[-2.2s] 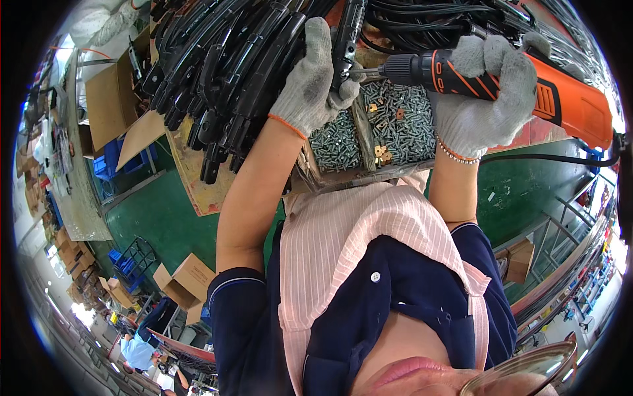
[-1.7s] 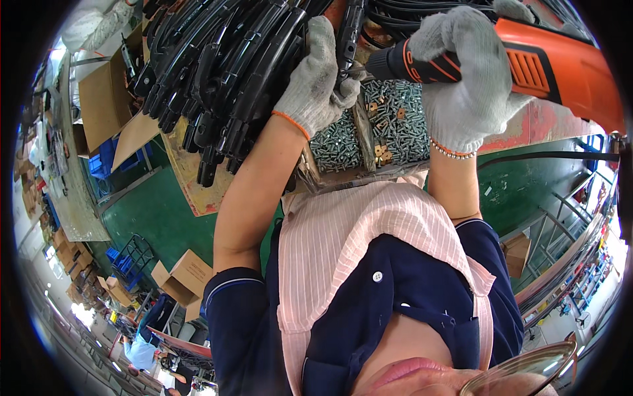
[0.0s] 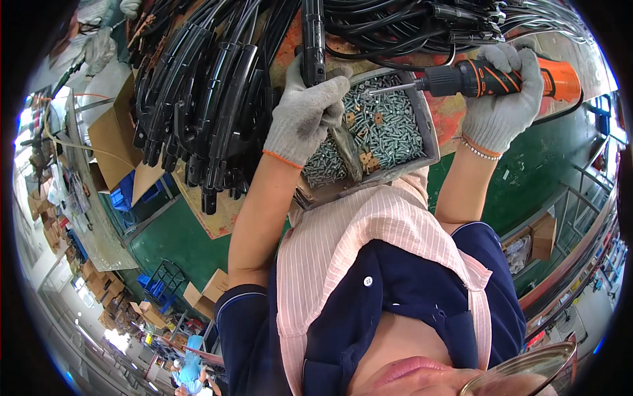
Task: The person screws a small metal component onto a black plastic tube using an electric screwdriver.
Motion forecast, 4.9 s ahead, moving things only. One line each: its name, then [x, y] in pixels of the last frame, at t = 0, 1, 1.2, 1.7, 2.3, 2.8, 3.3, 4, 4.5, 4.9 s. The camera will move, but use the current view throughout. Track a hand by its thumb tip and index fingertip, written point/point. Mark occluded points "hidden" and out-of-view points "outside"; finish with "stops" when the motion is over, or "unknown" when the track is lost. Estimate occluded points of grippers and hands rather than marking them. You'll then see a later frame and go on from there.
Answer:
orange and black electric screwdriver: [500, 78] [472, 42] [451, 29] [437, 29] [431, 34] [455, 42] [464, 45] [470, 49] [472, 50] [478, 50]
black plastic tube handle with cable: [314, 45] [314, 39] [312, 41] [311, 45] [312, 47] [305, 41] [288, 40] stops
small silver screw: [370, 93] [342, 67] [320, 62] [313, 63] [310, 69] [321, 63] [328, 59] [332, 58] [340, 57] [350, 59]
left hand: [348, 83]/[328, 65] [343, 84]/[326, 62] [342, 80]/[330, 64] [335, 74]/[331, 62] [333, 68]/[338, 67] [298, 52]/[319, 60] [305, 68]/[301, 50] [304, 71]/[299, 49] [309, 73]/[301, 48] [310, 75]/[301, 49]
right hand: [526, 58]/[530, 50] [497, 15]/[499, 20] outside/[470, 2] [443, 1]/[452, 2] [437, 9]/[444, 8] [473, 18]/[477, 13] [481, 21]/[484, 14] [495, 29]/[500, 19] [494, 24]/[503, 16] [498, 29]/[498, 12]

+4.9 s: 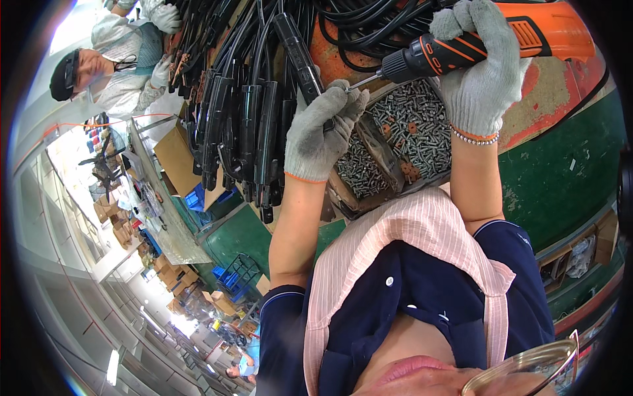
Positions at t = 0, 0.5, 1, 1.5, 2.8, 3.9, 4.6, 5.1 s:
orange and black electric screwdriver: [487, 42] [497, 46] [478, 56] [421, 34] [384, 11] [389, 116] [392, 111] [391, 109]
black plastic tube handle with cable: [302, 67] [311, 66] [328, 52] [345, 45] [351, 49] [229, 53] [319, 72] [319, 72]
small silver screw: [349, 89] [352, 84] [329, 93] [318, 98] hidden hidden hidden hidden
left hand: [334, 98]/[322, 73] [352, 100]/[334, 72] [365, 99]/[340, 69] [375, 101]/[339, 69] [373, 96]/[355, 72] [230, 96]/[210, 63] [208, 87]/[207, 78] [195, 75]/[190, 69]
right hand: [497, 9]/outside [507, 17]/outside [491, 19]/outside [419, 0]/outside [373, 4]/outside [383, 124]/[396, 52] [432, 105]/[429, 66] [439, 108]/[433, 75]

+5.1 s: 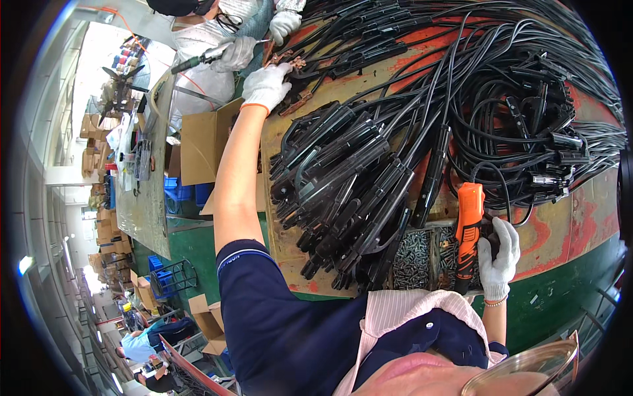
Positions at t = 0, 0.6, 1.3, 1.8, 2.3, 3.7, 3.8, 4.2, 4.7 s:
black plastic tube handle with cable: hidden hidden hidden [285, 89] [276, 44] [409, 172] [441, 180] [469, 226] [452, 224]
left hand: [292, 83]/[289, 74] [296, 66]/[290, 55] [296, 73]/[296, 72] [287, 98]/[292, 86] [276, 54]/[269, 40] [382, 133]/[412, 175] [405, 167]/[438, 199] [477, 218]/[481, 178] [465, 259]/[449, 215]
right hand: [486, 242]/[498, 221] [492, 242]/[499, 226] [491, 243]/[497, 227] [491, 243]/[496, 227] [493, 235]/[503, 216] [443, 149]/[452, 96] [496, 140]/[484, 109] [508, 140]/[499, 144] [479, 158]/[495, 132]

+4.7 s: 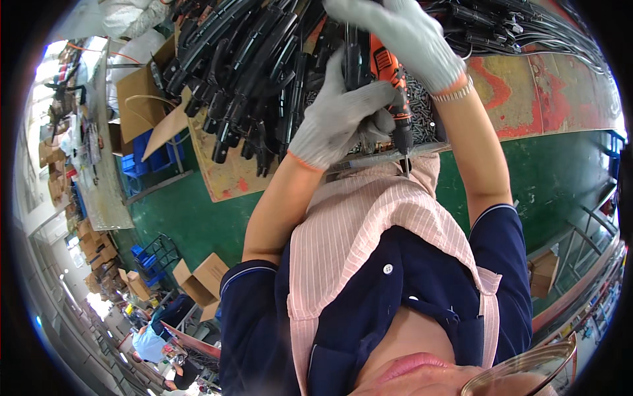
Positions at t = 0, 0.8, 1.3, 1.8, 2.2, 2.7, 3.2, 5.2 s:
orange and black electric screwdriver: [392, 84] [402, 69] [484, 100] [449, 121] [449, 126] [454, 123] [464, 122] [465, 130]
black plastic tube handle with cable: [357, 51] [335, 70] [341, 69] [340, 103] [344, 99] [348, 96] [331, 108] [345, 98]
left hand: [390, 91]/[360, 55] [349, 100]/[347, 105] [349, 92]/[367, 89] [330, 75]/[353, 75] [349, 85]/[360, 91] [352, 77]/[368, 90] [345, 97]/[344, 112] [307, 84]/[349, 95]
right hand: outside [390, 75]/[412, 43] [537, 87]/[506, 37] [451, 99]/[449, 99] [455, 111]/[445, 112] [466, 107]/[466, 98] [474, 106]/[480, 85] [506, 119]/[496, 115]

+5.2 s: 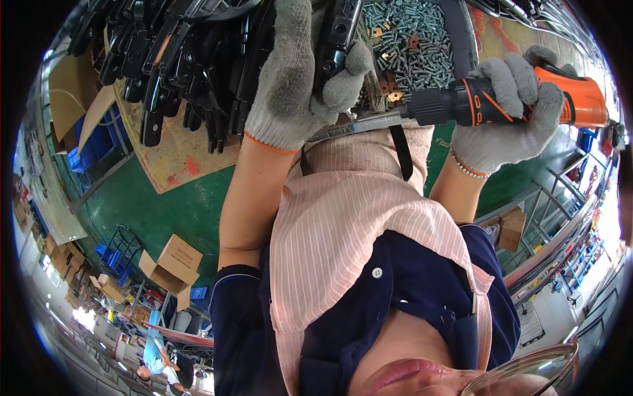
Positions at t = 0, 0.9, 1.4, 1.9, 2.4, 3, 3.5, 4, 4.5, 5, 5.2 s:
orange and black electric screwdriver: [514, 101] [524, 122] [501, 101] [500, 103] [525, 118] [561, 120] [561, 135] [552, 141] [569, 149] [556, 143] [557, 145]
black plastic tube handle with cable: [338, 35] [338, 38] [335, 40] [335, 40] [340, 34] [359, 5] [363, 5] [364, 4] [364, 9] outside outside
small silver screw: hidden hidden hidden hidden [354, 116] [339, 72] [339, 75] hidden hidden hidden hidden
left hand: [278, 16]/[349, 29] [282, 9]/[357, 4] [334, 34]/[391, 66] [301, 26]/[369, 32] [335, 22]/[389, 45] [283, 5]/[365, 61] [307, 6]/[369, 51] [317, 6]/[375, 59] [330, 7]/[371, 74] [354, 30]/[353, 47] [355, 41]/[350, 46]
right hand: [560, 102]/[553, 96] [555, 135]/[548, 130] [488, 85]/[474, 90] [489, 86]/[508, 41] [561, 122]/[567, 96] unknown

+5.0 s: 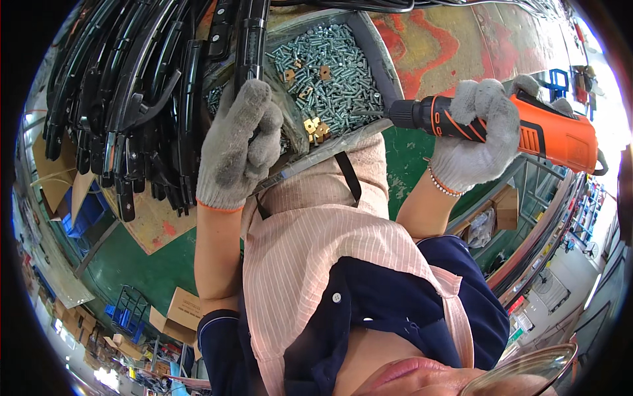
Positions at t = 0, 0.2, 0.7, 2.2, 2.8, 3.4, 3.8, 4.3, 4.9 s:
orange and black electric screwdriver: [500, 124] [504, 125] [501, 119] [467, 64] [479, 83] [442, 81] [479, 55] [446, 34] [348, 56]
black plastic tube handle with cable: [250, 49] [247, 55] [247, 55] [294, 43] [298, 44] [307, 48] [292, 44] [165, 3] [191, 84]
small silver screw: hidden hidden hidden [260, 100] [247, 105] [227, 114] hidden hidden hidden
left hand: [257, 85]/[266, 99] [264, 94]/[266, 97] [269, 98]/[266, 94] [294, 114]/[279, 77] [301, 114]/[277, 78] [310, 112]/[282, 76] [308, 109]/[280, 74] [107, 102]/[90, 40] unknown
right hand: [496, 103]/[525, 81] [503, 104]/[529, 86] [496, 97]/[513, 81] [509, 40]/[508, 42] [533, 77]/[542, 15] [393, 23]/outside [368, 3]/outside [434, 15]/outside [370, 49]/[393, 14]

